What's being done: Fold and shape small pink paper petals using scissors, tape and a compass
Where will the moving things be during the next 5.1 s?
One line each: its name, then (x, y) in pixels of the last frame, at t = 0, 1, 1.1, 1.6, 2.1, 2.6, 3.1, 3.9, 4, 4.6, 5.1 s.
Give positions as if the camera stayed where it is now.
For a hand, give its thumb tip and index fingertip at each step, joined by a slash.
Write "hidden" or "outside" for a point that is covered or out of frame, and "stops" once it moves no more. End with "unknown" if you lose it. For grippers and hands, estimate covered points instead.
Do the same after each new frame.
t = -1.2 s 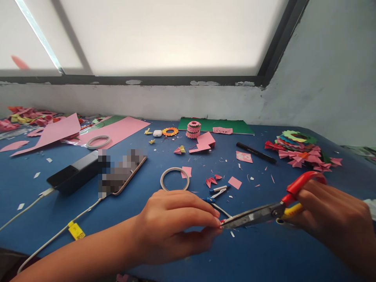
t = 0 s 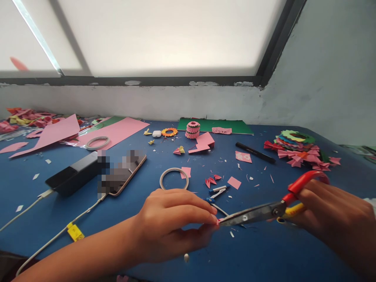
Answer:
scissors with red and yellow handles: (277, 210) (277, 210) (277, 211) (276, 210) (275, 209) (286, 216) (284, 213) (281, 213) (280, 212) (288, 216) (262, 185)
folded pink paper petal: (217, 222) (217, 224) (217, 224) (218, 224) (217, 225) (220, 222) (225, 229) (223, 229) (223, 228) (223, 227) (221, 221)
left hand: (215, 225)/(220, 225) (215, 226)/(221, 227) (216, 227)/(221, 228) (214, 226)/(220, 229) (215, 226)/(221, 228) (217, 230)/(219, 230) (220, 238)/(225, 234) (221, 236)/(227, 234) (220, 235)/(226, 234) (219, 235)/(223, 235) (216, 226)/(224, 227)
right hand: (282, 194)/(293, 202) (284, 197)/(296, 204) (282, 196)/(295, 204) (283, 191)/(292, 203) (281, 196)/(293, 204) (289, 198)/(298, 204) (283, 196)/(299, 204) (285, 196)/(294, 203) (284, 196)/(293, 202) (291, 192)/(298, 206) (258, 191)/(274, 187)

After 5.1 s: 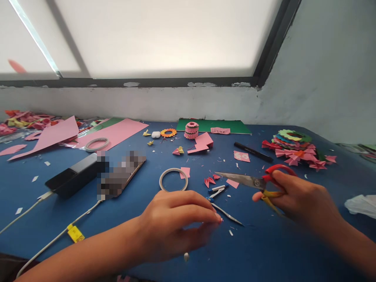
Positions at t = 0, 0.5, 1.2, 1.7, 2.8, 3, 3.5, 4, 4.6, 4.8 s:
scissors with red and yellow handles: (260, 184) (237, 184) (234, 182) (240, 176) (255, 167) (254, 166) (249, 169) (247, 173) (254, 182) (252, 187)
folded pink paper petal: (219, 219) (203, 186) (194, 185) hidden (191, 196) stops
thin white tape roll: (173, 180) (173, 180) (173, 180) (173, 180) (173, 180) (177, 183) (189, 160) (194, 164) (202, 171) (205, 178)
left hand: (214, 224)/(221, 225) (203, 186)/(203, 181) (198, 189)/(196, 186) (192, 181)/(197, 182) (176, 166)/(173, 172) (171, 199)/(185, 189) (185, 173)/(191, 170) (184, 151)/(186, 163) (195, 177)/(205, 169) (199, 183)/(209, 173)
right hand: (255, 190)/(271, 185) (244, 191)/(243, 185) (241, 191)/(240, 182) (248, 187)/(246, 174) (258, 174)/(261, 167) (258, 175)/(261, 168) (256, 178)/(256, 170) (252, 182)/(252, 174) (258, 193)/(261, 179) (257, 196)/(262, 182)

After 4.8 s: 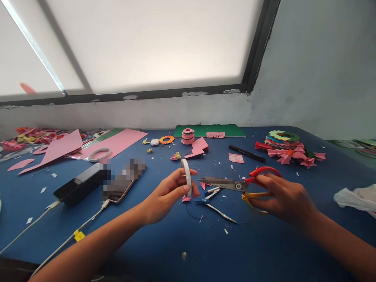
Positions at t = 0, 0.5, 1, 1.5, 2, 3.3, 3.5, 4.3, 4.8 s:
scissors with red and yellow handles: (241, 186) (240, 188) (239, 191) (241, 191) (240, 192) (248, 191) (242, 190) (236, 194) (247, 169)
thin white tape roll: (186, 178) (188, 173) (190, 176) (192, 181) (193, 182) (158, 171) (179, 173) (188, 182) (188, 182)
left hand: (190, 185)/(199, 175) (182, 180)/(187, 187) (187, 186)/(195, 191) (195, 193)/(205, 188) (197, 195)/(207, 189) (174, 179)/(173, 182) (178, 173)/(179, 174) (192, 190)/(193, 196) (187, 174)/(188, 185)
right hand: (246, 194)/(250, 181) (245, 194)/(250, 182) (244, 197)/(253, 184) (245, 197)/(257, 186) (247, 196)/(257, 189) (250, 195)/(263, 187) (248, 194)/(260, 185) (243, 198)/(250, 189) (251, 177)/(255, 168)

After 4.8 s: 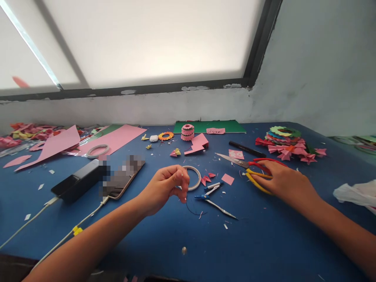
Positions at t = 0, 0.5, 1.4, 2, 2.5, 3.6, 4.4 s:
folded pink paper petal: (183, 195) (183, 195) (183, 195) (183, 195) (183, 195) (183, 195) (196, 210)
blue and silver drawing compass: (211, 197) (211, 197) (211, 197) (211, 197) (216, 198) hidden (140, 150)
left hand: (187, 170)/(188, 182) (189, 176)/(192, 193) (204, 213)/(204, 249) (207, 198)/(208, 231) (215, 207)/(218, 211) unknown
right hand: (251, 173)/(255, 165) (252, 172)/(256, 170) (209, 228)/(199, 228) (216, 213)/(216, 223) (231, 168)/(232, 172) (226, 182)/(228, 187) (224, 193)/(226, 198)

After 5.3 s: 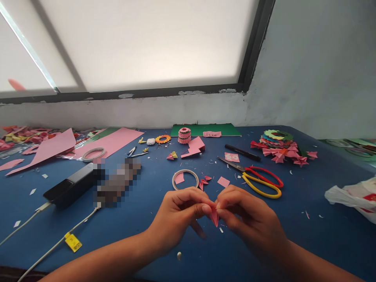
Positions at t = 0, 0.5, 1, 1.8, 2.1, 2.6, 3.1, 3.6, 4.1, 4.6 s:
folded pink paper petal: (214, 215) (209, 213) (209, 211) (207, 203) stops
left hand: (213, 206)/(217, 209) (212, 201)/(213, 211) (209, 199)/(213, 206) (205, 193)/(209, 198) (203, 193)/(208, 197) stops
right hand: (218, 209)/(220, 217) (216, 212)/(216, 218) (216, 211)/(212, 213) (215, 219)/(207, 204) (216, 221)/(207, 201) (212, 224)/(206, 196) (223, 211)/(211, 200) (218, 215)/(207, 200) stops

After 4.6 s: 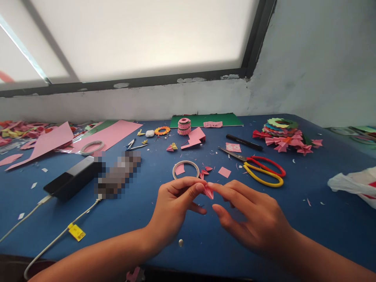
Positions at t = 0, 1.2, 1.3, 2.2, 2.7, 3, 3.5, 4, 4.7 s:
folded pink paper petal: (208, 191) (209, 192) (209, 191) (215, 199) (212, 197) (203, 191) (200, 201) (185, 189) (188, 183)
blue and silver drawing compass: (134, 146) (134, 146) (134, 146) (134, 146) (134, 146) (134, 146) (134, 146) (122, 143) (264, 192)
left hand: (204, 184)/(209, 185) (206, 185)/(210, 185) (207, 186)/(211, 186) (216, 196)/(214, 193) (220, 201)/(214, 196) (208, 190)/(206, 189) (201, 198)/(199, 201) (189, 184)/(193, 183) (189, 179)/(189, 179)
right hand: (218, 205)/(208, 188) (211, 207)/(208, 188) (210, 208)/(209, 190) (218, 196)/(211, 194) (217, 198)/(214, 198) (226, 177)/(219, 177) (149, 158)/(148, 152) (128, 148)/(129, 143) (221, 196)/(219, 199)

